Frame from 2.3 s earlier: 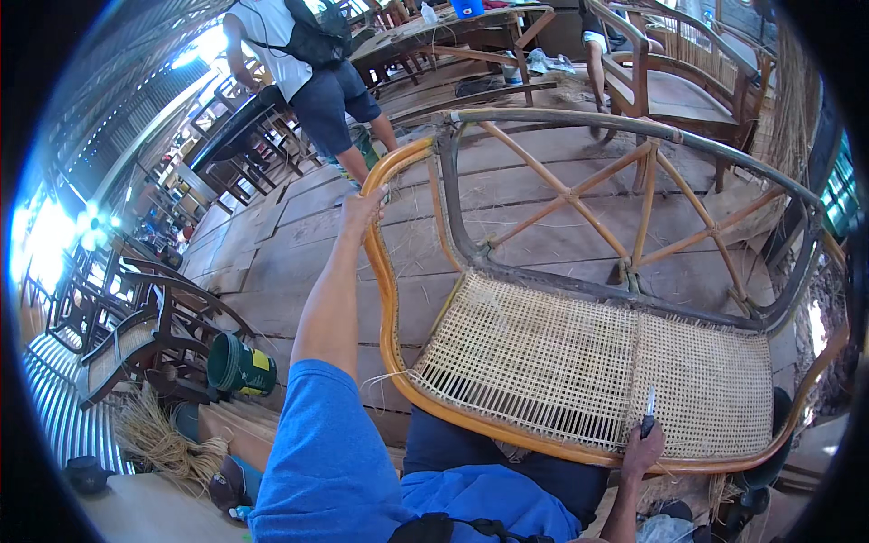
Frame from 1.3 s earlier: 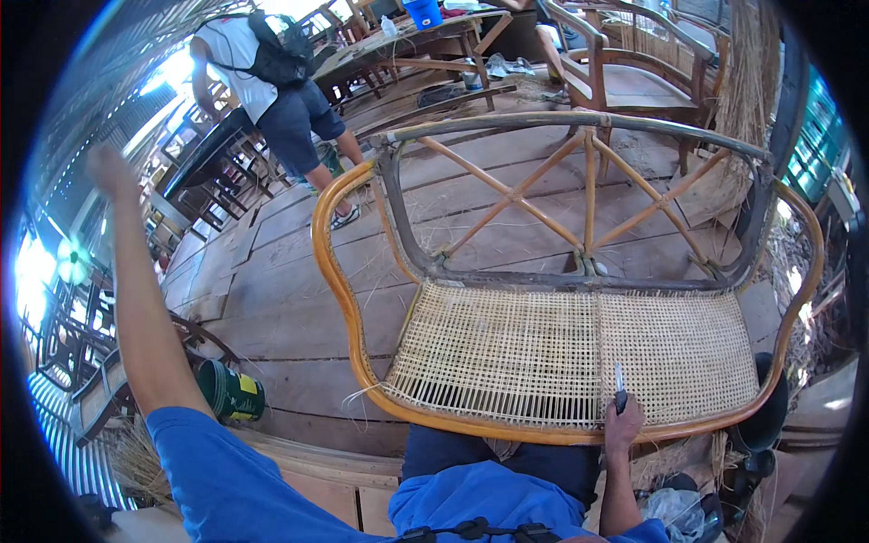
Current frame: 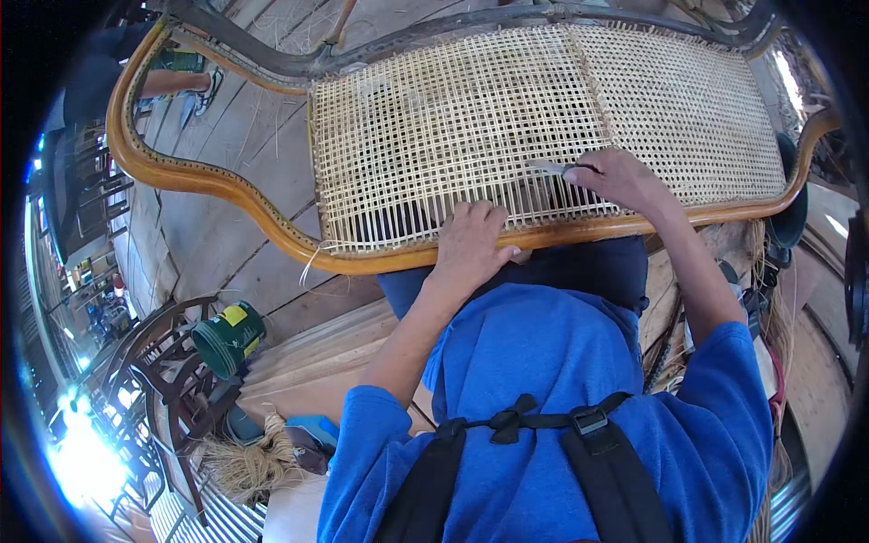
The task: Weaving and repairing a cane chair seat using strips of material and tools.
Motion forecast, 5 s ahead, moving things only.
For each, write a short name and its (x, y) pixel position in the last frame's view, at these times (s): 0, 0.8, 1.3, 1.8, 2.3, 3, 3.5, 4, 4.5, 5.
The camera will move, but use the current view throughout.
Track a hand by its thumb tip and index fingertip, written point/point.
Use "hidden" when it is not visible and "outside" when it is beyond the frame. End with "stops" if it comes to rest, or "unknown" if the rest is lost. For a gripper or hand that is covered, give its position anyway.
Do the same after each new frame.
small knife with black handle: (559, 170) (526, 210) (511, 180) (481, 187) (454, 229) (468, 192) (488, 188) (452, 188) (457, 193) (491, 154)
left hand: (512, 250)/(502, 215) (457, 221)/(438, 201) (460, 225)/(436, 204) (420, 222)/(405, 215) (415, 224)/(402, 212) (433, 198)/(401, 176) (441, 192)/(409, 172) (417, 199)/(382, 178) (431, 194)/(392, 175) (420, 191)/(386, 172)
right hand: (569, 188)/(588, 193) (543, 211)/(550, 208) (526, 182)/(541, 184) (493, 188)/(492, 178) (463, 202)/(463, 194) (476, 193)/(492, 195) (495, 203)/(507, 200) (462, 203)/(475, 194) (460, 201)/(478, 202) (499, 165)/(503, 147)

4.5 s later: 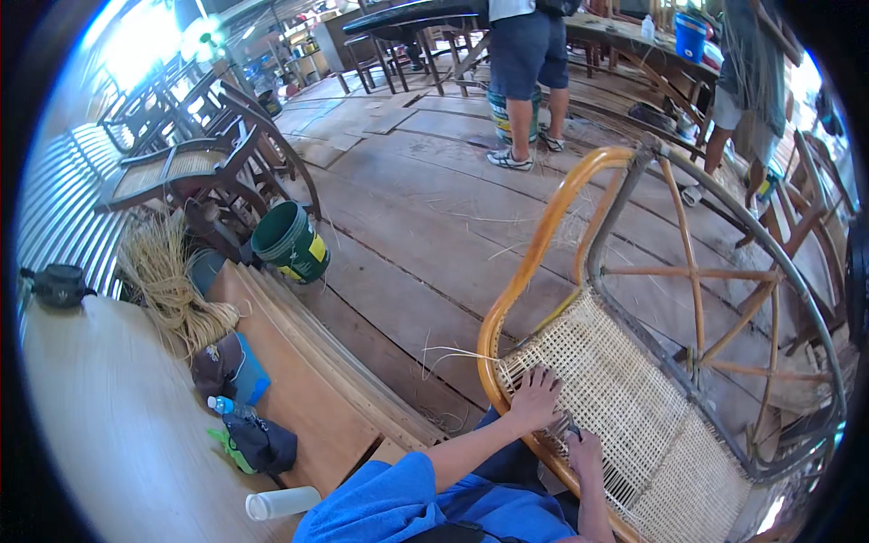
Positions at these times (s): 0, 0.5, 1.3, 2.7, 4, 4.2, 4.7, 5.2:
small knife with black handle: (572, 428) (607, 430) (585, 446) (598, 446) (596, 454) (611, 463) (607, 460) (597, 453)
left hand: (559, 412)/(558, 380) (557, 404)/(555, 373) (568, 424)/(574, 393) (584, 430)/(586, 399) (585, 437)/(586, 400) (581, 466)/(588, 437) (573, 480)/(585, 457) (573, 480)/(583, 457)
right hand: (570, 433)/(571, 443) (607, 439)/(613, 433) (584, 452)/(583, 451) (598, 455)/(593, 454) (596, 463)/(596, 461) (609, 470)/(607, 468) (605, 468)/(605, 466) (596, 462)/(592, 461)

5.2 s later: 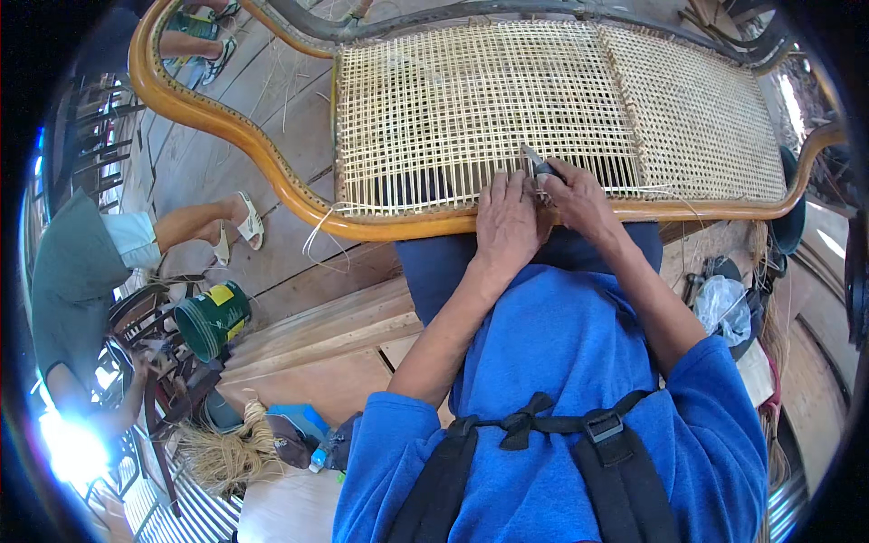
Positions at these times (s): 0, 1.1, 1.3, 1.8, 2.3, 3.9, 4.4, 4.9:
small knife with black handle: (539, 164) (592, 160) (588, 145) (578, 128) (581, 135) (611, 144) (611, 111) (582, 90)
left hand: (547, 215)/(530, 182) (545, 214)/(528, 179) (544, 213)/(530, 179) (545, 216)/(533, 183) (547, 216)/(536, 182) (544, 216)/(530, 196) (552, 215)/(538, 182) (604, 294)/(596, 289)
right hand: (546, 177)/(545, 174) (604, 175)/(610, 173) (598, 157)/(605, 154) (588, 136)/(595, 130) (591, 142)/(597, 136) (621, 152)/(624, 158) (610, 125)/(610, 129) (579, 105)/(584, 107)

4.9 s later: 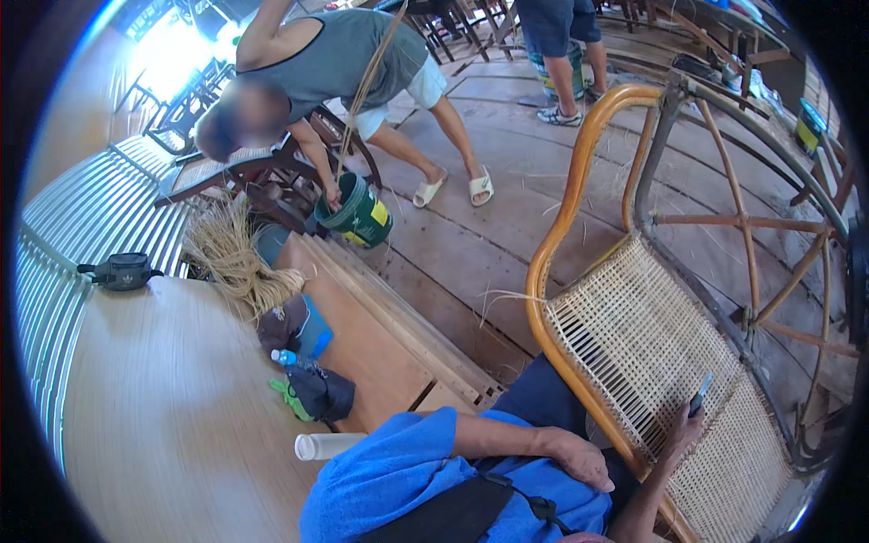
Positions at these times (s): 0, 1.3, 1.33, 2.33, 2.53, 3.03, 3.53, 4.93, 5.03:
left hand: (607, 493)/(598, 492) (618, 491)/(598, 485) (618, 491)/(597, 484) (615, 498)/(598, 491) (617, 490)/(599, 484) (612, 498)/(595, 490) outside (525, 261)/(521, 274) (532, 261)/(525, 275)

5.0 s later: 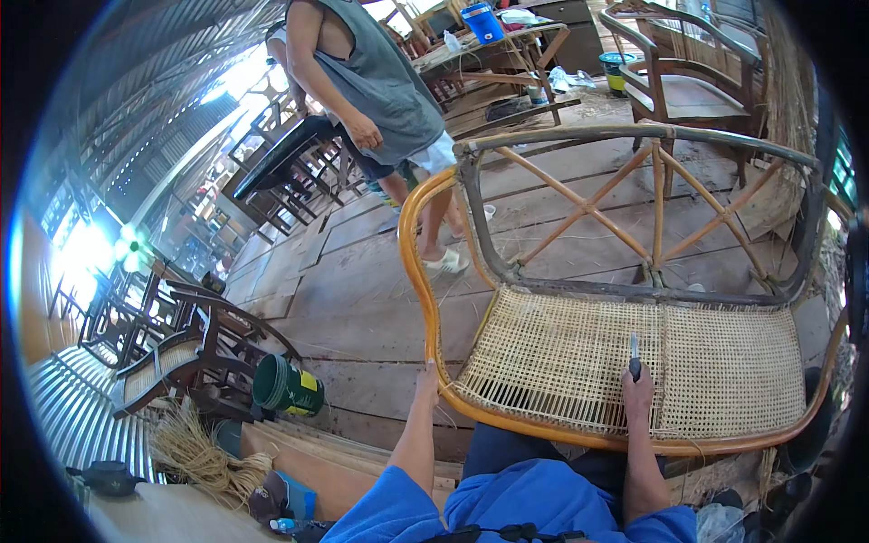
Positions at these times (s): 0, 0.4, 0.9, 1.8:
left hand: (430, 357)/(435, 371) (428, 371)/(431, 382) (437, 381)/(437, 387) (414, 418)/(410, 427)

